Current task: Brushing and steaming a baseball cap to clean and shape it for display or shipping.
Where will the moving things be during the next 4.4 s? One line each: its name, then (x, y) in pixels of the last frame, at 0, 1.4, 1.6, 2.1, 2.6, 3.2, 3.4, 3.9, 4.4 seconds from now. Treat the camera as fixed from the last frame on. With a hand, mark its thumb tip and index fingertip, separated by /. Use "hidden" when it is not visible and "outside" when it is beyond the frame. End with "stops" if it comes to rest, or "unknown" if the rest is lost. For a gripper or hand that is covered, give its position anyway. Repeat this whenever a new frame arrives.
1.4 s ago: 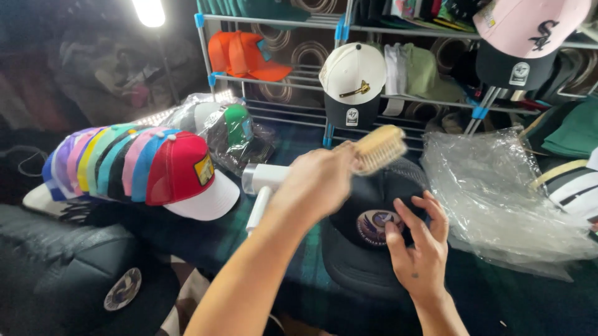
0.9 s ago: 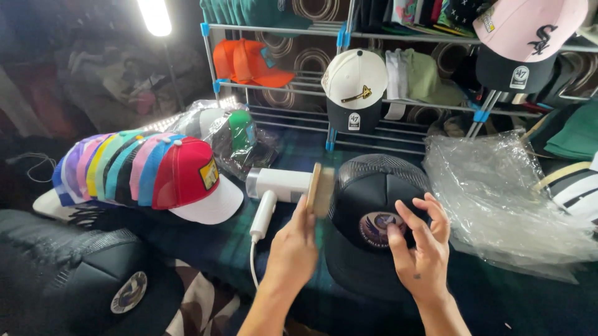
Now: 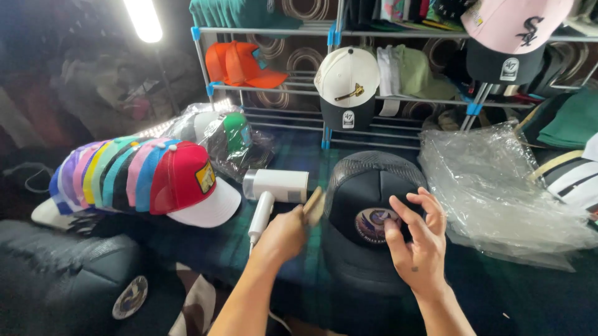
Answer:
wooden bristle brush: (313, 207) (319, 178) (351, 146) (330, 173) (326, 177) (321, 182) (338, 151) (319, 196) (379, 167)
left hand: (293, 228)/(301, 224) (301, 196)/(303, 189) (315, 166)/(336, 150) (327, 175)/(318, 180) (325, 167)/(323, 175) (298, 197)/(302, 194) (318, 180)/(319, 162) (330, 221)/(316, 200) (382, 213)/(392, 218)
right hand: (391, 222)/(392, 202) (392, 225)/(415, 184) (393, 224)/(413, 185) (396, 226)/(419, 186) (395, 223)/(417, 186) (394, 223)/(417, 186) (397, 225)/(419, 190) (365, 262)/(379, 222) (418, 214)/(408, 183)

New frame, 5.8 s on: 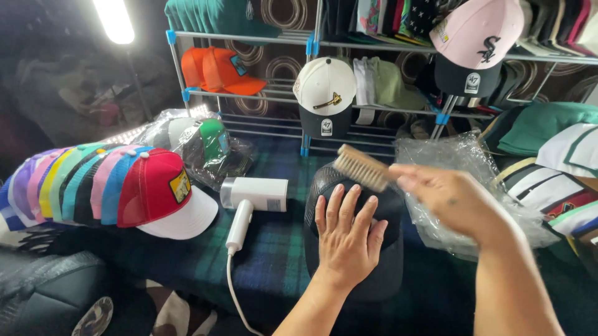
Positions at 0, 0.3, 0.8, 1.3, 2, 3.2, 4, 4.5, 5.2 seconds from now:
wooden bristle brush: (364, 169) (408, 189) (419, 229) (408, 223) (379, 155) (324, 242) (381, 274) (428, 253) (424, 254)
left hand: (384, 223)/(375, 199) (379, 227)/(374, 206) (380, 227)/(375, 205) (379, 229)/(374, 207) (381, 280)/(374, 254) (271, 271)/(314, 268) (334, 278)/(342, 267) (332, 278)/(339, 266) (331, 274)/(337, 264)
right hand: (401, 181)/(390, 168) (424, 202)/(418, 234) (436, 265)/(432, 250) (417, 232)/(403, 228) (402, 168)/(398, 163) (347, 264)/(348, 247) (413, 299)/(413, 291) (460, 286)/(456, 279) (455, 279)/(454, 261)

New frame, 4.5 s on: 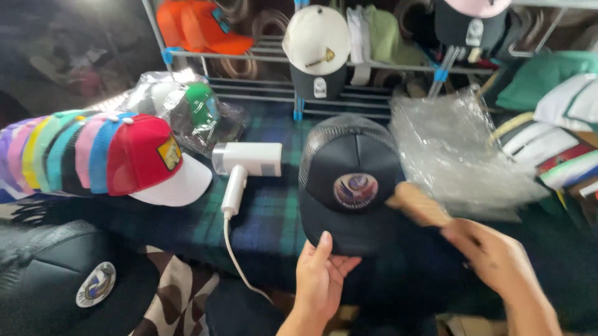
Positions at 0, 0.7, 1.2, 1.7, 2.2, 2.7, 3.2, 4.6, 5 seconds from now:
wooden bristle brush: (420, 207) (416, 207) (426, 193) (319, 199) (339, 168) (331, 211) (324, 222) (443, 190) (404, 170)
left hand: (327, 233)/(333, 222) (325, 229)/(332, 220) (325, 231)/(332, 224) (326, 231)/(330, 231) (324, 230)/(332, 223) (324, 229)/(331, 221) (325, 234)/(327, 227) (349, 185)/(342, 171) (352, 174)/(345, 160)
right hand: (450, 236)/(446, 230) (445, 230)/(445, 213) (450, 232)/(459, 215) (346, 219)/(351, 194) (370, 196)/(374, 189) (365, 230)/(364, 211) (356, 242)/(356, 222) (455, 225)/(452, 220) (414, 186)/(407, 207)

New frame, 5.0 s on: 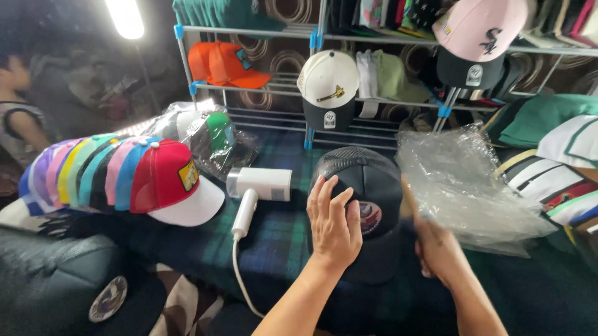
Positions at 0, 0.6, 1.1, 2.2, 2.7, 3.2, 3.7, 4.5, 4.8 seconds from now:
wooden bristle brush: (409, 201) (391, 163) (361, 147) (368, 146) (389, 172) (408, 194) (408, 177) (382, 153) (408, 165)
left hand: (358, 202)/(351, 189) (378, 189)/(371, 181) (376, 189)/(370, 184) stops
right hand: (419, 217)/(413, 237) (411, 176)/(401, 178) (389, 155)/(385, 150) (399, 157)/(393, 149) (405, 183)/(407, 193) (419, 192)/(410, 202) (422, 192)/(412, 211) (407, 174)/(400, 166) (425, 186)/(421, 181)

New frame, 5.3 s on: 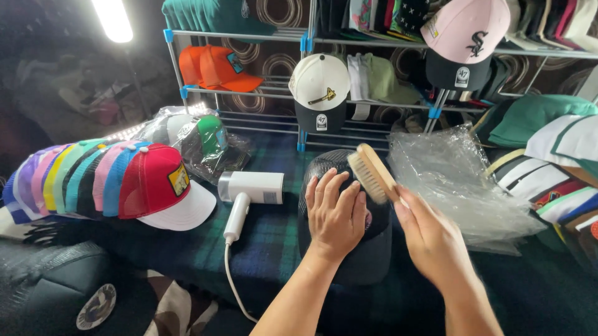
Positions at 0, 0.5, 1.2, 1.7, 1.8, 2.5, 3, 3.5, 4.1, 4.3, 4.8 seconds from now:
wooden bristle brush: (374, 175) (407, 194) (396, 196) (345, 115) (338, 117) (327, 128) (298, 172) (306, 156) (286, 193) (302, 167) (292, 197)
left hand: (363, 193)/(358, 183) (362, 193)/(358, 185) (360, 192)/(358, 184) (349, 146)/(343, 135) (335, 139)/(323, 152) (296, 142)/(304, 138) (285, 172)/(287, 167) (285, 170)/(289, 170) (270, 204)/(269, 202) (292, 200)/(286, 177) (293, 224)/(283, 205)
right hand: (400, 205)/(395, 187) (416, 219)/(412, 215) (403, 202)/(393, 211) (353, 189)/(356, 160) (349, 197)/(352, 181) (348, 197)/(353, 180) (349, 198)/(353, 181) (347, 198)/(352, 182) (346, 199)/(352, 181) (343, 198)/(350, 182) (339, 197)/(349, 181)

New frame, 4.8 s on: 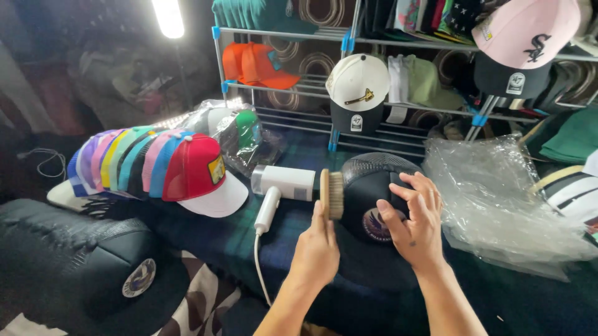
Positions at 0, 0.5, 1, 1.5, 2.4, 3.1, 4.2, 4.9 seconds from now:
wooden bristle brush: (330, 197) (384, 159) (353, 172) (369, 163) (317, 201) (408, 164) (351, 150) (361, 133)
left hand: (329, 224)/(319, 204) (367, 182)/(371, 163) (340, 201)/(337, 178) (338, 199)/(343, 171) (295, 230)/(300, 203) (378, 160)/(390, 152) (324, 155)/(326, 152) (326, 144)/(338, 145)

